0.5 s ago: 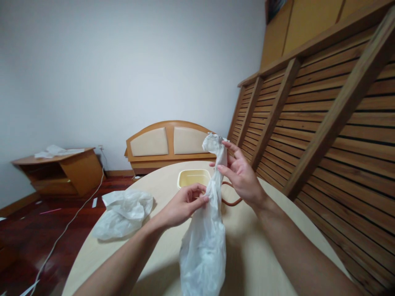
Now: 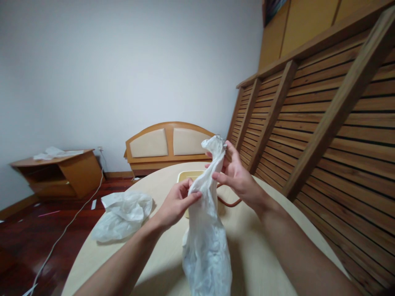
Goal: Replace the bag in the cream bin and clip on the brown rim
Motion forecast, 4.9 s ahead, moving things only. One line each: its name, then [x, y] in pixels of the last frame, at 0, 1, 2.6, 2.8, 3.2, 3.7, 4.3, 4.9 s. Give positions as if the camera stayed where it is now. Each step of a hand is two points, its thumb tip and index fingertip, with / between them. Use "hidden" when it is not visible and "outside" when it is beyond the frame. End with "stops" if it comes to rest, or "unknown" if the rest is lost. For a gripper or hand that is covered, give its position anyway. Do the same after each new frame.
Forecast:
white plastic bag: [206, 230] [194, 239] [219, 224] [220, 231] [202, 196] [199, 183] [204, 207] [207, 212]
left hand: [206, 192]/[193, 195] [203, 189]/[197, 172] [197, 187]/[188, 170] [209, 213]/[203, 208] [145, 160]/[145, 151] [160, 161]/[135, 137] [176, 184]/[170, 177] [180, 224]/[178, 213]
right hand: [212, 173]/[225, 140] [211, 172]/[209, 157] [227, 156]/[230, 148] [227, 155]/[231, 154] [251, 144]/[249, 139] [243, 151]/[237, 151] [238, 200]/[240, 200] [238, 206]/[241, 213]

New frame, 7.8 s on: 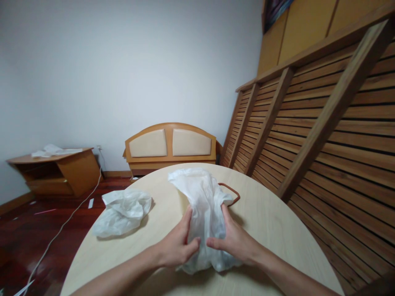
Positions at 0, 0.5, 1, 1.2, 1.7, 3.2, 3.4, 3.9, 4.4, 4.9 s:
white plastic bag: [205, 218] [213, 196] [196, 151] [193, 161] [191, 169] [185, 167] [185, 167] [187, 167] [190, 170] [189, 173]
left hand: [202, 240]/[198, 204] [196, 191]/[199, 175] [191, 168]/[188, 160] [188, 170]/[186, 166] [177, 159]/[182, 160] [194, 174]/[192, 165] [196, 178]/[191, 173] [193, 181]/[190, 174] [187, 180]/[190, 177] [181, 181]/[189, 172]
right hand: [206, 242]/[214, 199] [213, 173]/[215, 156] [191, 137]/[192, 120] [183, 153]/[191, 132] [209, 187]/[200, 150] [204, 175]/[199, 160] [200, 180]/[194, 165] [201, 184]/[199, 170] [200, 188]/[197, 159] [198, 188]/[197, 162]

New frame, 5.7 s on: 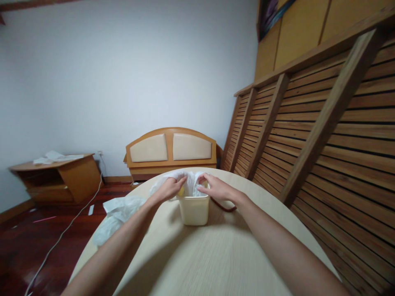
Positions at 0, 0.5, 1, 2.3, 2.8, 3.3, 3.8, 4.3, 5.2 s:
white plastic bag: [189, 183] [186, 180] [185, 182] [203, 219] [200, 215] [199, 215] [199, 224] [201, 228] [204, 240]
cream plastic bin: [194, 208] [197, 216] [199, 220] [200, 220] [200, 220] [200, 220] [200, 220] [200, 220] [203, 235]
left hand: [189, 179]/[186, 187] [183, 176]/[186, 170] [188, 196]/[197, 186] [164, 225]/[163, 210] [182, 182]/[175, 175] [180, 204]/[175, 201] [180, 210]/[181, 211] [172, 203]/[171, 202] [201, 191]/[198, 194]
right hand: [198, 189]/[196, 183] [204, 178]/[208, 172] [208, 172]/[207, 171] [248, 234]/[258, 237] [217, 193]/[214, 187] [218, 193]/[221, 192] [222, 216]/[224, 216] [232, 232]/[237, 235] [218, 191]/[218, 201]

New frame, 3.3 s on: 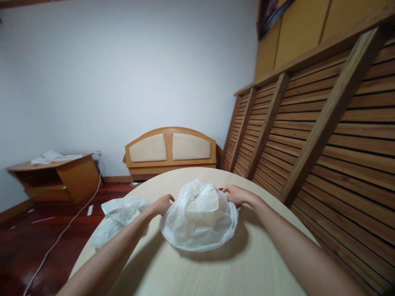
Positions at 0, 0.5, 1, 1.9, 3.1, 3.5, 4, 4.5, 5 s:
white plastic bag: [199, 216] [198, 226] [201, 230] [203, 242] [206, 243] [204, 249] [202, 256] stops
cream plastic bin: [200, 216] [200, 216] [200, 216] [203, 238] [203, 240] [203, 245] [202, 254] stops
crumpled white paper: hidden hidden [198, 212] [198, 212] [198, 212] [198, 212] [201, 226] [192, 219] [199, 226]
left hand: [179, 205]/[174, 202] [179, 212]/[180, 212] [171, 204]/[170, 203] [201, 193]/[198, 195] [198, 203]/[201, 207] [195, 200]/[195, 209] [195, 201]/[190, 213] [193, 205]/[190, 213] [193, 200]/[187, 212]
right hand: [218, 194]/[221, 193] [222, 218]/[224, 218] [233, 234]/[238, 237] [218, 192]/[218, 202] [210, 193]/[217, 203] [208, 213]/[208, 210] [205, 220]/[207, 219] [201, 220]/[194, 211] [201, 216]/[197, 213]

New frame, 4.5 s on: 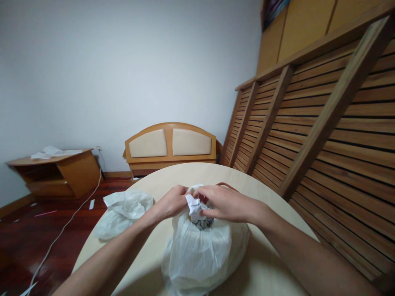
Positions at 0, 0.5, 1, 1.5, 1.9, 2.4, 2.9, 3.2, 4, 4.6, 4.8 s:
white plastic bag: [202, 247] [201, 247] [201, 242] [203, 239] [204, 240] [205, 243] [203, 239] [199, 229] [208, 229] stops
cream plastic bin: [202, 242] [202, 243] [201, 232] [204, 231] [206, 231] [206, 231] [203, 227] [202, 220] stops
crumpled white paper: [196, 208] [201, 216] [202, 194] stops
left hand: [195, 198]/[192, 206] [195, 193]/[189, 204] [192, 189]/[191, 197] [193, 183]/[189, 189] [190, 210]/[193, 201] [199, 226]/[199, 222] [189, 218]/[193, 207] [181, 211]/[188, 198] [192, 213]/[192, 201] [193, 214]/[191, 198] [190, 213]/[188, 194]
right hand: [203, 212]/[196, 204] [203, 209]/[198, 206] [211, 195]/[204, 180] [219, 195]/[230, 210] [227, 223]/[227, 219] [230, 240]/[233, 246] [221, 226]/[226, 227] [213, 243]/[208, 240] [234, 207]/[235, 210] [224, 193]/[225, 201] [226, 205]/[229, 212]

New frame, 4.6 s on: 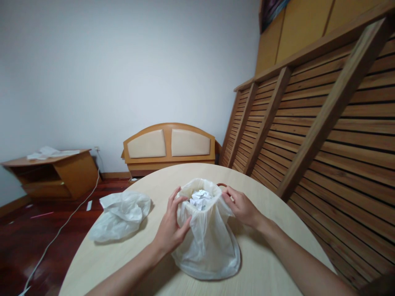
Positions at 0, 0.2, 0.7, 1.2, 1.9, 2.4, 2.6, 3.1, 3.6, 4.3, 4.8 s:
white plastic bag: [204, 232] [203, 232] [204, 232] [203, 226] [200, 221] [200, 218] [200, 218] [197, 224] [199, 224] [194, 228] [192, 228]
cream plastic bin: [201, 221] [201, 221] [201, 221] [202, 216] [199, 213] [198, 210] [199, 210] [197, 214] [197, 214] [193, 217] [190, 217]
brown plastic rim: [226, 193] [226, 193] [226, 193] [226, 193] [226, 193] [226, 193] [226, 193] [226, 193] [224, 192] [208, 168] [185, 190]
left hand: [191, 216]/[188, 199] [188, 214]/[185, 194] [194, 222]/[178, 191] [194, 225]/[174, 192] [197, 213]/[173, 178] [193, 214]/[172, 179] [197, 204]/[176, 174] unknown
right hand: [222, 194]/[223, 202] [224, 206]/[227, 213] [224, 203]/[221, 204] [211, 224]/[210, 194] [211, 216]/[214, 180] [217, 216]/[213, 186] [209, 206]/[210, 169] [211, 242]/[200, 204] [215, 200]/[222, 183] [208, 186]/[213, 151] [194, 212]/[182, 172]

